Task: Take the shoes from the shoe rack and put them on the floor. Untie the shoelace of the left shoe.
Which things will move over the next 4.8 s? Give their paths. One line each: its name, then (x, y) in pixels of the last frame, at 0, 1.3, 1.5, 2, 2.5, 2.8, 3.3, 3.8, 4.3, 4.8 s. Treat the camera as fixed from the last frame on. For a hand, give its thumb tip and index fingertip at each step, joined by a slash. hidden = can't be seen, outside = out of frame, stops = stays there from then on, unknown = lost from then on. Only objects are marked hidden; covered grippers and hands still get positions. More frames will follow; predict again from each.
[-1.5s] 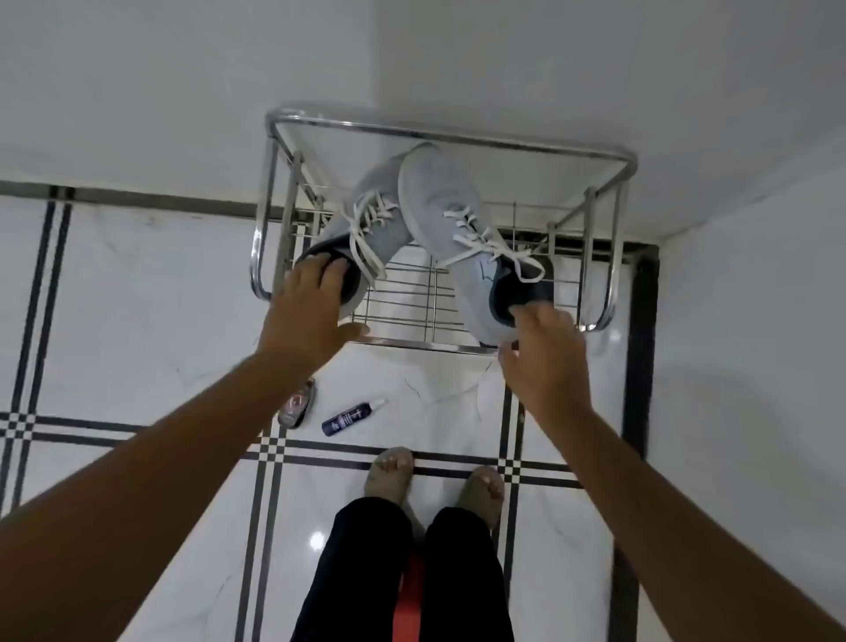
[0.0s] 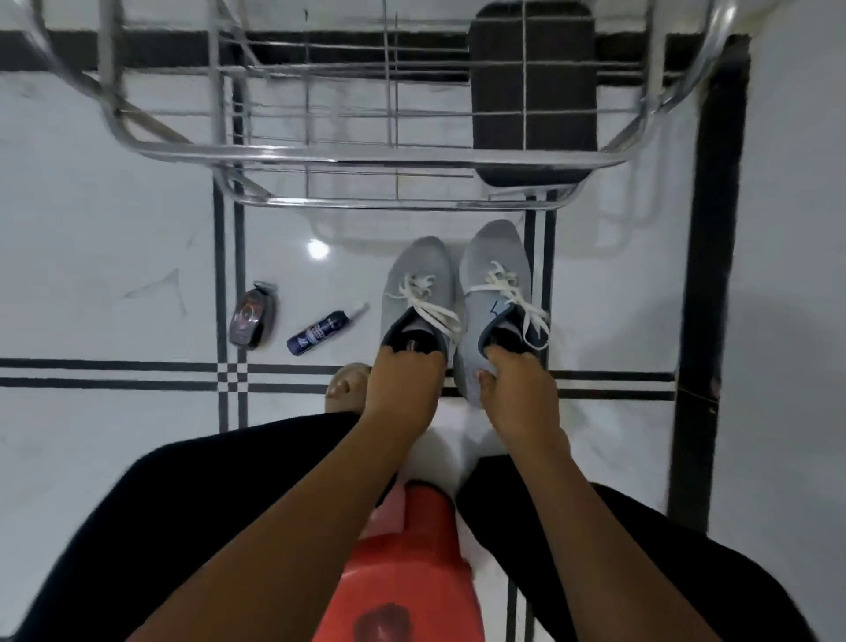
grey sneaker (left foot): (420, 311) (416, 368) (416, 374) (416, 368) (417, 380) (416, 379) (413, 399) (409, 394) (399, 393) (402, 395)
grey sneaker (right foot): (496, 304) (477, 356) (475, 366) stops
white shoelace: (423, 302) (423, 302) (430, 310) (426, 325) (427, 327) (427, 328) (420, 336) (419, 337) (407, 345) (401, 353)
left hand: (416, 375)/(427, 369) (431, 421)/(430, 413) (399, 389)/(400, 375) (398, 382)/(400, 386) (417, 387)/(412, 386) (414, 388)/(413, 383) (344, 371)/(346, 384) (416, 409)/(399, 410) (374, 398)/(371, 390) (357, 376)/(365, 392)
right hand: (485, 373)/(488, 376) (459, 412)/(454, 402) (444, 385)/(439, 380) (442, 355)/(436, 362) (422, 398)/(421, 389) (425, 397)/(422, 390) (466, 362)/(464, 367) (425, 411)/(427, 405) (426, 399)/(423, 404) (430, 400)/(426, 404)

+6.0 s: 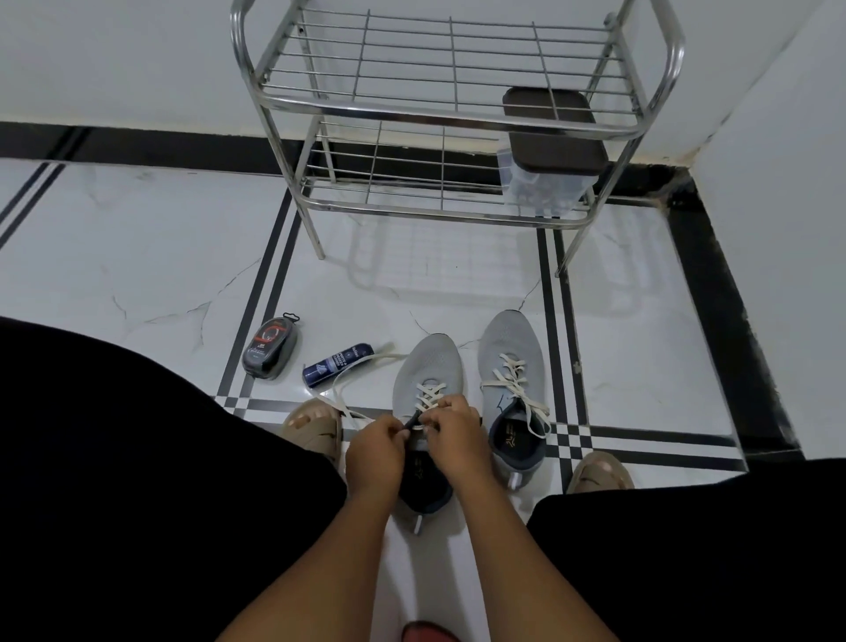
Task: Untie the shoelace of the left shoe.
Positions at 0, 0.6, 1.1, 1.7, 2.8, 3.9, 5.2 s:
grey sneaker (left foot): (426, 426) (425, 435) (424, 434) (423, 438) (422, 436) (423, 439) (422, 444)
left hand: (403, 430)/(403, 431) (397, 433)/(399, 437) (396, 435)/(397, 436) (396, 428)/(397, 429) (426, 417)/(427, 424) (393, 403)/(396, 406) (392, 434)/(395, 438)
right hand: (429, 426)/(418, 420) (423, 426)/(419, 433) (415, 431)/(416, 442) (445, 436)/(448, 447) (454, 435)/(446, 438) (457, 436)/(451, 436) (421, 422)/(424, 431)

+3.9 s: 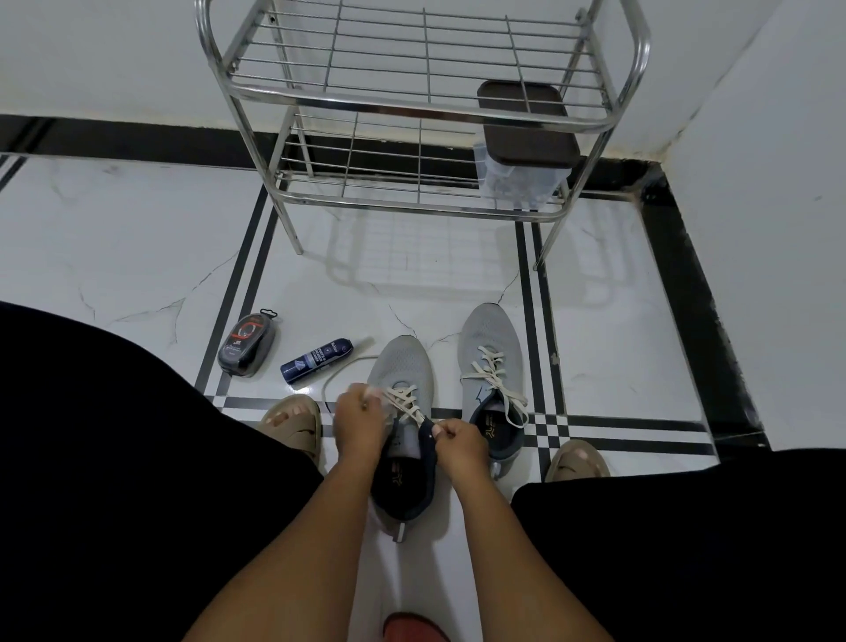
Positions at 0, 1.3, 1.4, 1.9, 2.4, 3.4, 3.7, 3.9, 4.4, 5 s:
grey sneaker (left foot): (403, 432) (403, 436) (402, 437) (410, 446) (410, 449) (385, 478) (393, 474) (393, 468) (399, 462) (404, 460)
white shoelace: (400, 402) (397, 406) (396, 407) (400, 416) (405, 418) (398, 443) (398, 437) (395, 431) (403, 428) (405, 424)
left hand: (372, 396)/(376, 399) (372, 427)/(375, 431) (372, 429)/(376, 434) (382, 433)/(384, 440) (382, 435)/(381, 441) (378, 443)/(367, 420) (390, 441)/(397, 440) (398, 435)/(392, 441) (392, 411)/(383, 415) (383, 408)/(390, 416)
right hand: (437, 428)/(432, 428) (401, 415)/(404, 424) (397, 429)/(397, 432) (406, 428)/(405, 439) (416, 412)/(414, 411) (411, 466)/(401, 466) (430, 458)/(418, 455) (433, 458)/(420, 452) (438, 449)/(428, 447) (447, 451)/(437, 448)

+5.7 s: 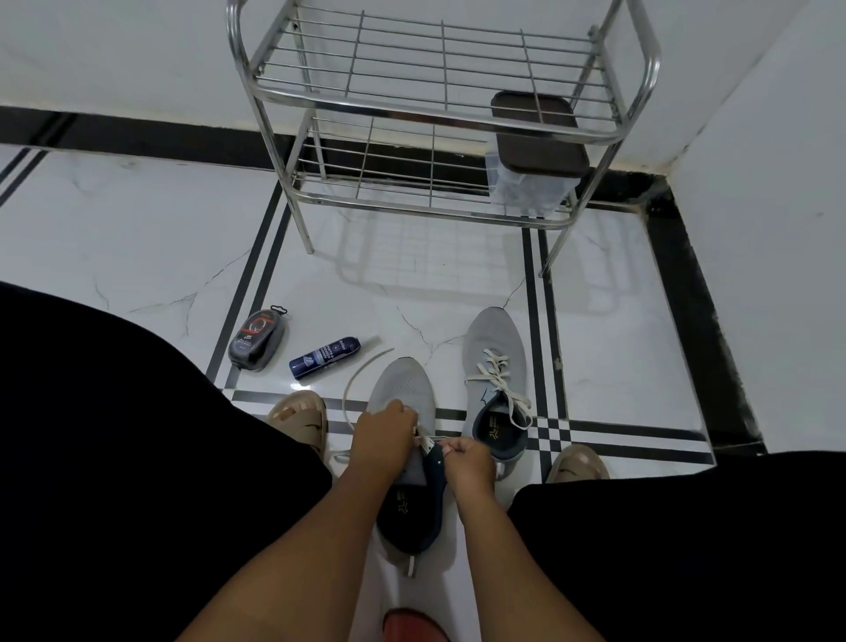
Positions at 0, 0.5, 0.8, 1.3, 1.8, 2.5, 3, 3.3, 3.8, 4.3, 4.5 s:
white shoelace: (416, 432) (396, 422) (402, 423) (398, 424) (399, 431) (415, 427) (411, 427) (407, 427) (411, 425) (404, 425) (392, 414)
left hand: (411, 427)/(409, 415) (361, 393)/(314, 402) (384, 439)/(381, 440) (380, 441)/(383, 441) (384, 442)/(391, 440) (380, 444)/(383, 446) (390, 440)/(367, 430) (396, 440)/(397, 425) (398, 429)/(401, 416) (395, 407)/(391, 407) (338, 389)/(347, 382)
right hand: (448, 452)/(440, 447) (452, 452)/(440, 449) (453, 449)/(441, 445) (400, 447)/(401, 438) (415, 440)/(410, 437) (464, 405)/(449, 404) (467, 371)/(464, 372) (406, 463)/(423, 470) (438, 462)/(423, 453) (438, 456)/(426, 457) (448, 453)/(438, 457)

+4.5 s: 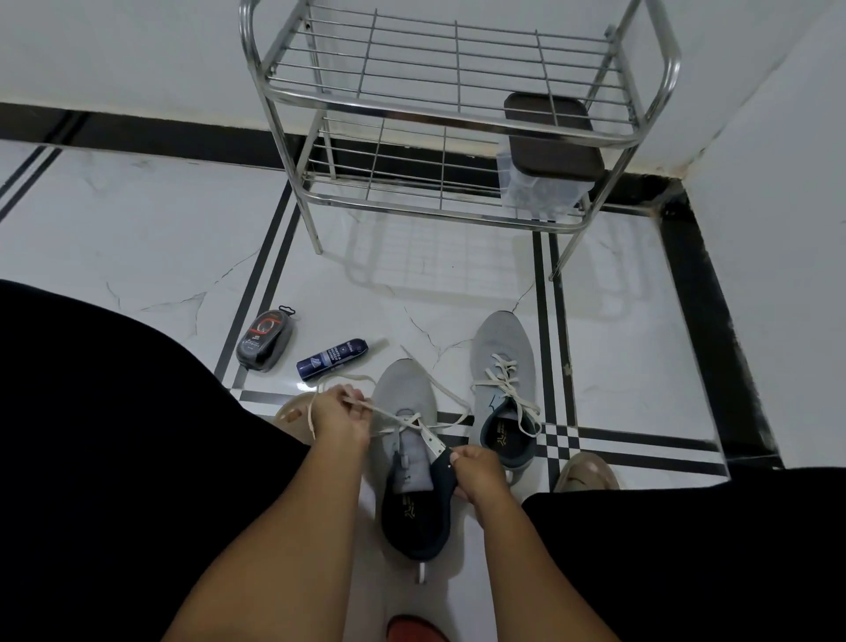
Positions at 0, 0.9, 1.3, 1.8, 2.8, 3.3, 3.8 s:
grey sneaker (left foot): (411, 463) (408, 471) (410, 468) (412, 473) (412, 488) stops
white shoelace: (398, 418) (408, 431) (387, 422) (378, 416) (402, 436) (408, 436) (401, 434)
left hand: (343, 392)/(353, 385) (400, 426)/(396, 426) (360, 393)/(361, 394) (371, 404)/(356, 394) (383, 455)/(383, 457) (383, 456)/(382, 457) (390, 455)/(385, 456)
right hand: (454, 459)/(443, 462) (444, 457)/(436, 458) (446, 458)/(436, 461) (449, 462)/(446, 462) (449, 414)/(447, 436) (493, 409)/(480, 395) (445, 418)/(432, 418)

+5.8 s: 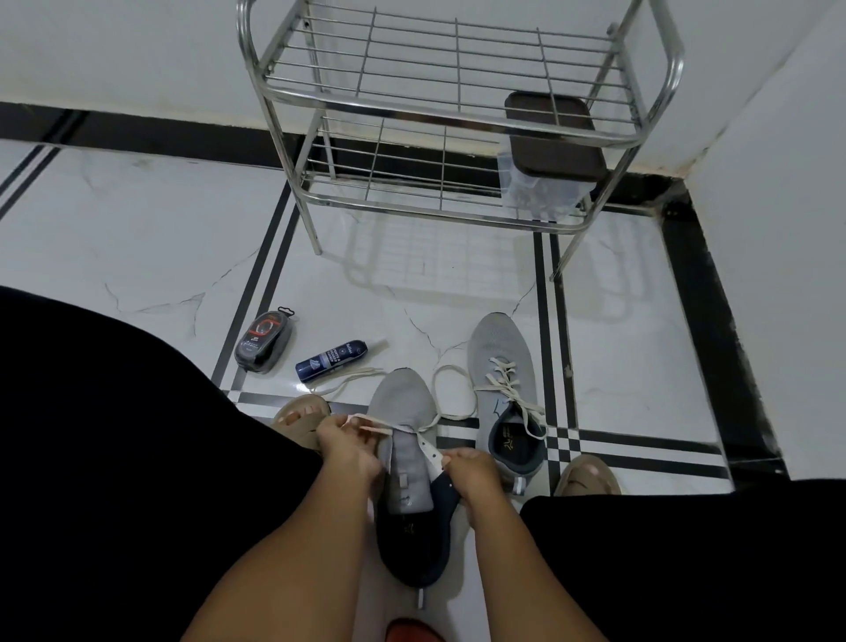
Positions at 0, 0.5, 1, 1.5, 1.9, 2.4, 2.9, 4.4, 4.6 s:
white shoelace: (400, 424) (395, 421) (414, 424) (412, 428) (412, 429) (400, 430) (392, 420) (429, 406) (419, 409)
left hand: (369, 419)/(375, 425) (344, 391)/(358, 382) (401, 424)/(400, 425) (411, 436)/(399, 429) (407, 435)/(401, 442) (395, 423)/(393, 423) (389, 423)/(394, 433) (389, 456)/(385, 462) (389, 457)/(393, 465)
right hand: (446, 463)/(437, 457) (449, 463)/(440, 455) (447, 463)/(436, 456) (447, 464)/(436, 457) (446, 464)/(436, 459) (446, 463)/(437, 456) (448, 462)/(440, 457) (532, 355)/(524, 346) (453, 398)/(440, 397)

